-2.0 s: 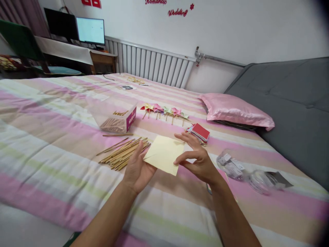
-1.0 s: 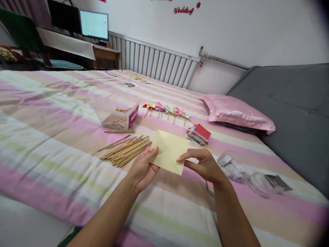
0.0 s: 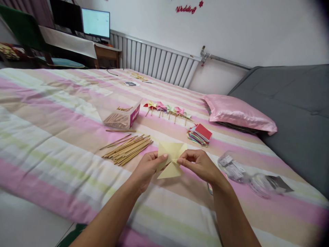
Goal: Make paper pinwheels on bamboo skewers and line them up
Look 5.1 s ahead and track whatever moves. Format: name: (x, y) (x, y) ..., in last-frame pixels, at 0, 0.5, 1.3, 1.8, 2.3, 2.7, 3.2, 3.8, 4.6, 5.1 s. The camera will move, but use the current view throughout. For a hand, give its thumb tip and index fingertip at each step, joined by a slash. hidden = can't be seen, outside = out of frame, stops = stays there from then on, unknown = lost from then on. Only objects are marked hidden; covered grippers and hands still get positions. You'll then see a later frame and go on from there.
yellow paper pinwheel: (171, 160) (171, 163) (169, 158) (170, 158) (169, 159) (169, 160) (168, 160) (169, 164) (163, 157) (155, 151)
left hand: (170, 154)/(173, 161) (175, 162)/(176, 158) (173, 157)/(170, 149) (172, 155)/(172, 149) (174, 158)/(171, 150) (174, 159)/(170, 151) (172, 157)/(169, 151) (174, 160)/(171, 154) (168, 153)/(164, 147) (157, 147)/(154, 141)
right hand: (178, 160)/(180, 166) (177, 161)/(177, 166) (175, 155)/(182, 137) (176, 154)/(182, 139) (175, 155)/(180, 140) (175, 156)/(179, 140) (178, 149)/(179, 142) (178, 150)/(178, 150) (182, 147)/(185, 134) (167, 166)/(158, 157)

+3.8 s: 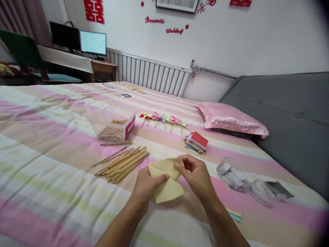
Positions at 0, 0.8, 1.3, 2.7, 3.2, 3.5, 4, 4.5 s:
yellow paper pinwheel: (167, 179) (160, 172) (152, 166) (158, 166) (159, 165) (160, 165) (159, 167) (161, 169)
left hand: (171, 175)/(168, 168) (165, 168)/(161, 160) (153, 162)/(151, 155) (160, 166)/(159, 156) (163, 167)/(163, 158) (163, 166)/(161, 160) (161, 166)/(158, 155) (164, 168)/(162, 159)
right hand: (175, 164)/(175, 164) (178, 160)/(181, 146) (164, 182)/(155, 173) (164, 171)/(164, 175) (164, 170)/(165, 173) (164, 170)/(165, 173) (164, 172)/(172, 165) (165, 170)/(166, 168)

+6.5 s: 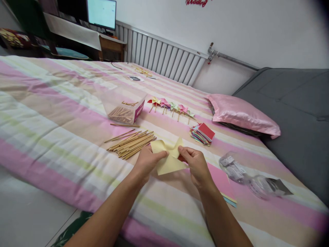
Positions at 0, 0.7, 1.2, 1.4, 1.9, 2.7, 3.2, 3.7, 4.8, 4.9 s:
yellow paper pinwheel: (169, 156) (158, 144) (162, 146) (162, 145) (167, 145) (167, 146) (168, 147) (169, 146) (172, 152) (174, 152)
left hand: (171, 153)/(170, 149) (159, 143)/(159, 141) (161, 144)/(161, 140) (164, 145)/(164, 142) (169, 147)/(170, 144) (169, 147)/(169, 145) (170, 149)/(170, 151) (172, 149)/(172, 150) stops
right hand: (179, 148)/(178, 158) (171, 163)/(165, 155) (166, 160)/(164, 157) (169, 154)/(168, 156) (174, 150)/(172, 153) (173, 150)/(171, 153) (174, 150)/(171, 153) (174, 150)/(172, 155) (175, 151)/(175, 150) (178, 150)/(177, 149)

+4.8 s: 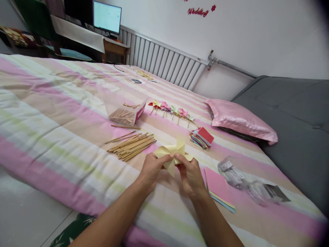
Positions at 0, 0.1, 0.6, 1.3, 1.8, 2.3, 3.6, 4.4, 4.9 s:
yellow paper pinwheel: (173, 155) (175, 155) (176, 164) (174, 161) (173, 163) (163, 150) (166, 149) (168, 148) (162, 145)
left hand: (175, 154)/(176, 152) (173, 152)/(174, 153) (177, 162)/(174, 165) (174, 161)/(171, 164) (174, 161)/(173, 163) (163, 149)/(161, 150) (169, 151)/(168, 152) (171, 151)/(171, 156) (163, 147)/(161, 150)
right hand: (176, 154)/(176, 153) (178, 153)/(178, 152) (176, 163)/(173, 162) (177, 161)/(173, 156) (175, 160)/(172, 156) (184, 156)/(184, 150) (172, 155)/(172, 158) (173, 155)/(172, 157) (199, 145)/(199, 143)

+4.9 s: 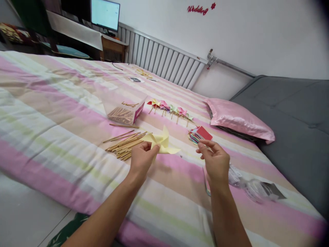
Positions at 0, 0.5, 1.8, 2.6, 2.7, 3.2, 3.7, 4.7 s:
yellow paper pinwheel: (161, 143) (162, 145) (164, 145) (165, 146) (166, 146) (171, 149) (172, 149) (175, 151)
left hand: (161, 146)/(160, 149) (161, 147)/(160, 150) (162, 147)/(162, 150) (164, 146)/(162, 152) (165, 147)/(163, 153) (173, 153)/(162, 163) (176, 153)/(167, 162) (176, 155)/(176, 159)
right hand: (197, 144)/(198, 142) (181, 159)/(180, 157) (176, 156)/(174, 157) (180, 153)/(177, 153) (185, 149)/(183, 148) (173, 158)/(174, 160) (176, 156)/(176, 156) (177, 157)/(184, 150)

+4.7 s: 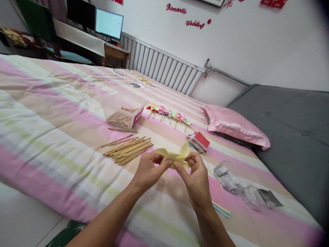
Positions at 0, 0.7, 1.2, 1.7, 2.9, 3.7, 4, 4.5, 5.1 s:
left hand: (174, 161)/(174, 165) (174, 161)/(172, 165) (174, 161)/(171, 164) (177, 162)/(173, 162) (176, 162)/(174, 165) (174, 164)/(171, 167) (158, 148)/(156, 153) (135, 152)/(135, 155) (137, 152)/(135, 155)
right hand: (175, 162)/(182, 156) (174, 162)/(171, 156) (173, 164)/(171, 154) (173, 164)/(172, 155) (175, 162)/(174, 158) (172, 164)/(169, 158) (176, 159)/(174, 154) (175, 161)/(173, 156) (174, 161)/(172, 158)

